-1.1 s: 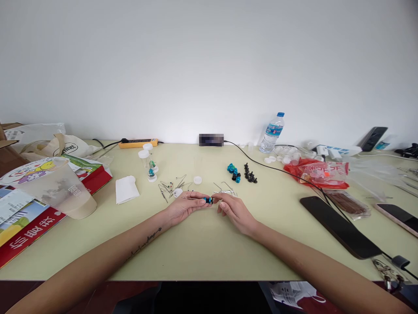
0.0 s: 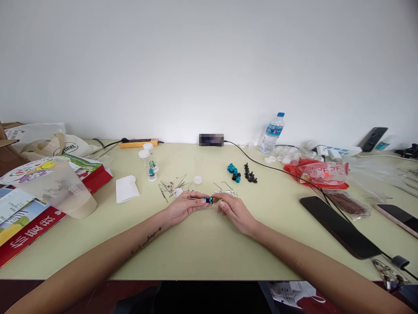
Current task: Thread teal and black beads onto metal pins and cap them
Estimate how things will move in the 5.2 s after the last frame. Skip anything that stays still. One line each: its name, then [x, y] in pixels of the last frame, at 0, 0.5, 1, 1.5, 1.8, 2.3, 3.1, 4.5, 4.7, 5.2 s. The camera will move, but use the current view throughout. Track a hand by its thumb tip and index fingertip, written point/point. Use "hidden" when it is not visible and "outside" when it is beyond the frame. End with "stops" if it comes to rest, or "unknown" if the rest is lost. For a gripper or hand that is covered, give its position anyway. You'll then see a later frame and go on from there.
left hand: [205, 202]/[207, 197] [205, 202]/[207, 197] [205, 202]/[207, 197] [207, 205]/[209, 201] [206, 205]/[208, 200] [207, 206]/[209, 201] [209, 208]/[212, 202] [205, 198]/[206, 196] [207, 202]/[207, 198] [209, 213]/[210, 208]
right hand: [221, 201]/[211, 198] [221, 201]/[212, 199] [221, 201]/[212, 199] [216, 206]/[213, 205] [216, 206]/[213, 203] [215, 207]/[213, 205] [215, 206]/[213, 209] [209, 201]/[211, 199] [213, 198]/[213, 209] [213, 197]/[221, 210]

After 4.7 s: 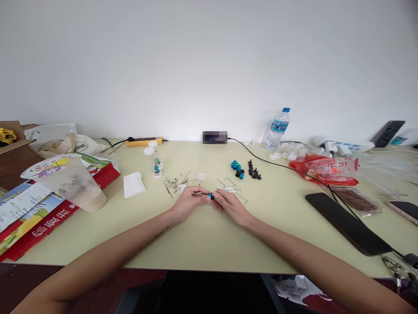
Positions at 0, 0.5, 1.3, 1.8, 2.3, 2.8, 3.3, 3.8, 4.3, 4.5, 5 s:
left hand: [210, 198]/[211, 194] [212, 208]/[213, 204] [207, 206]/[212, 205] [204, 203]/[210, 201] [204, 203]/[209, 201] stops

